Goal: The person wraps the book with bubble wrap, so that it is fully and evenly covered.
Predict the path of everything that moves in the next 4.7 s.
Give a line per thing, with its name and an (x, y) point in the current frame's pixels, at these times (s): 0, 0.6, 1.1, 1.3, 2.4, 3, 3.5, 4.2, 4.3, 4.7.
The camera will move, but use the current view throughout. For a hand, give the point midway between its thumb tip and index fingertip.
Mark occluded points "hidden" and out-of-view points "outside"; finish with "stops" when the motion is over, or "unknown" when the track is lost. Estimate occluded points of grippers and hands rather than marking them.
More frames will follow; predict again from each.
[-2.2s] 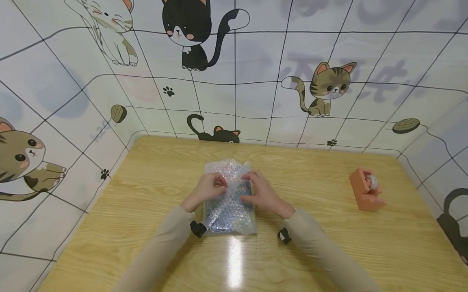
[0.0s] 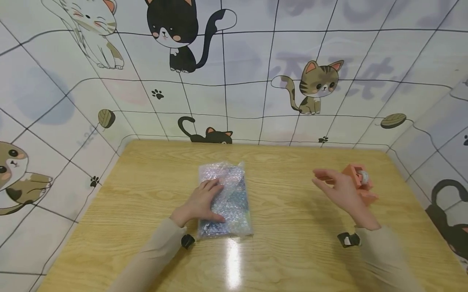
right hand: (316, 176) (373, 185) (374, 188) (369, 187) (377, 191) (374, 194) (379, 199) (375, 210) (373, 210) (369, 205)

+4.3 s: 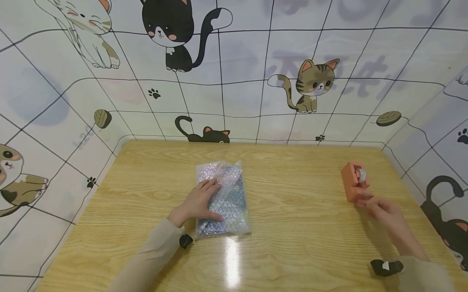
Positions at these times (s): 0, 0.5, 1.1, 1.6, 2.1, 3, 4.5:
strip of clear tape: (365, 195) (365, 199) (366, 200) (366, 200) (366, 200) (363, 204) (302, 181)
right hand: (370, 207) (365, 202) (367, 205) (370, 206) (372, 207) (368, 208) (305, 178)

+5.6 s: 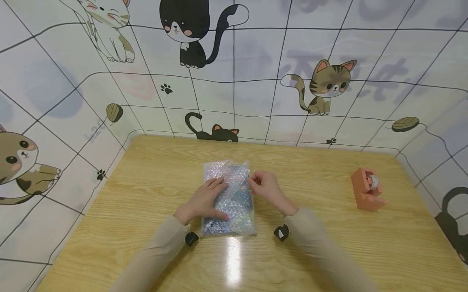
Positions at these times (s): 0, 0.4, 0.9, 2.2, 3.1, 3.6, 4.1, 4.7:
strip of clear tape: (248, 181) (237, 184) (233, 186) (232, 193) hidden hidden hidden hidden
right hand: (252, 184) (243, 188) (240, 191) (237, 199) stops

